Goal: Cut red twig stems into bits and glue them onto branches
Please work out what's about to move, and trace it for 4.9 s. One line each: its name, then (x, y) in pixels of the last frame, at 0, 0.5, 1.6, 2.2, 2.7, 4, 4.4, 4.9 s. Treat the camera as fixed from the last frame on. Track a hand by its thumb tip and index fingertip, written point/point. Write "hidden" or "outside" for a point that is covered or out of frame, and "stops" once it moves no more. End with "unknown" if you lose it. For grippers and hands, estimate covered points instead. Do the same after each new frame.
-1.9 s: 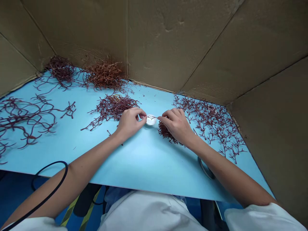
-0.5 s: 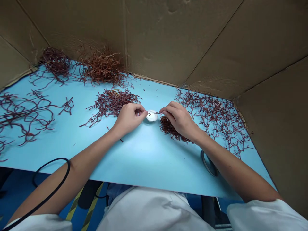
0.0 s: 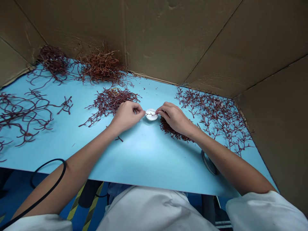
forked red twig branch: (151, 115) (155, 112) (155, 114) (154, 114) (152, 112) (204, 115) (208, 119) (201, 127)
left hand: (142, 113)/(143, 116) (147, 110)/(147, 114) (148, 114)/(146, 118) (147, 114)/(146, 117) (144, 110)/(143, 114) (171, 136)/(173, 135) (169, 137)/(170, 139) (180, 131)/(178, 134)
right hand: (158, 111)/(155, 115) (165, 109)/(161, 112) (161, 110)/(156, 111) (159, 110)/(155, 110) (160, 107)/(158, 110) (202, 121)/(197, 120) (209, 127)/(199, 126) (202, 128)/(198, 130)

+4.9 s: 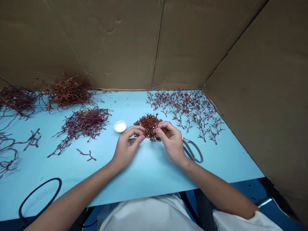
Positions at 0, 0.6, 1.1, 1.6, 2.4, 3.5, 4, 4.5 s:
forked red twig branch: (156, 127) (145, 133) (146, 133) (145, 135) (145, 136) (145, 137) (148, 135) (148, 134)
left hand: (144, 135)/(143, 138) (143, 133)/(141, 130) (144, 134)/(141, 132) (144, 135)/(141, 133) (143, 137)/(143, 138) (144, 139)/(142, 141) (129, 124)/(130, 121) (133, 124)/(133, 124)
right hand: (155, 128)/(157, 130) (146, 136)/(148, 138) (146, 136)/(148, 138) (146, 137)/(148, 139) (146, 138)/(146, 138) (145, 138)/(146, 140) (148, 134)/(146, 135) (150, 133)/(146, 136)

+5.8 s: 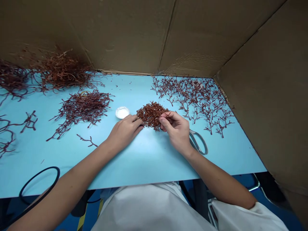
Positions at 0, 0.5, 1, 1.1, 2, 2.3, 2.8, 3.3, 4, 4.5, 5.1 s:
forked red twig branch: (163, 119) (162, 119) (153, 123) (152, 122) (151, 123) (150, 123) (150, 123) (151, 122) (152, 123) (153, 123) (154, 124)
left hand: (142, 127)/(143, 126) (145, 123)/(147, 123) (151, 120)/(148, 122) (151, 120)/(148, 121) (151, 122)/(148, 121) (151, 122)/(148, 122) (152, 123)/(149, 122) (150, 121)/(148, 121) (146, 125)/(149, 125) (148, 127)/(152, 127) (142, 116)/(140, 118)
right hand: (158, 117)/(161, 118) (159, 116)/(160, 118) (157, 119)/(157, 121) (155, 120)/(155, 121) (154, 123)/(154, 124) (153, 123)/(152, 124) (152, 124)/(152, 124) (154, 121)/(154, 122) (154, 122)/(154, 123) (153, 123)/(153, 124) (155, 123)/(157, 125)

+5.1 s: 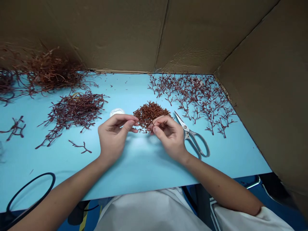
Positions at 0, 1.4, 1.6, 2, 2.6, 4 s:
forked red twig branch: (151, 128) (147, 138) (148, 137) (146, 136) (147, 138) (145, 136)
left hand: (137, 120)/(136, 121) (150, 132)/(147, 134) (151, 131)/(147, 133) (149, 129)/(146, 132) (145, 133)/(148, 135) (145, 129)/(145, 130)
right hand: (152, 127)/(154, 129) (146, 137)/(151, 142) (146, 135)/(151, 140) (146, 137)/(148, 140) (147, 139)/(149, 141) (148, 138)/(148, 139)

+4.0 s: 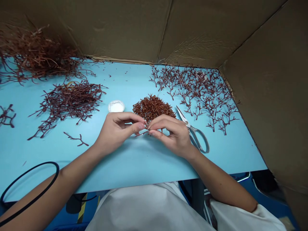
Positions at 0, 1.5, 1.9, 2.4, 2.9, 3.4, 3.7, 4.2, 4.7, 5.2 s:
forked red twig branch: (146, 130) (147, 127) (139, 124) (144, 136) (145, 136) (147, 137) (147, 134) (149, 133) (149, 145) (149, 146)
small red twig bit: hidden hidden hidden hidden hidden hidden hidden (156, 115) (150, 127) (148, 129)
left hand: (146, 123)/(145, 124) (146, 124)/(146, 124) (139, 116)/(137, 117) (145, 127)/(136, 130) (145, 127)/(137, 130) (146, 127)/(140, 130) (146, 125)/(139, 127) (147, 124)/(141, 127) (152, 132)/(145, 136) (154, 134)/(145, 138)
right hand: (149, 132)/(148, 134) (146, 127)/(147, 129) (156, 122)/(154, 119) (147, 127)/(147, 127) (151, 127)/(147, 126) (154, 121)/(158, 121) (156, 116)/(155, 112) (158, 114)/(156, 116) (151, 124)/(149, 129) (150, 127)/(149, 133)

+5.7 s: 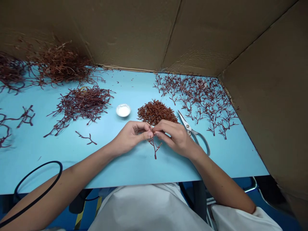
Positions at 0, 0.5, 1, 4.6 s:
forked red twig branch: (154, 146) (164, 131) (196, 110) hidden
left hand: (160, 136)/(151, 139) (164, 124)/(155, 127) (203, 100)/(201, 103) unknown
right hand: (155, 133)/(152, 135) (170, 124)/(167, 117) (300, 140)/(264, 150) (177, 128)/(178, 137)

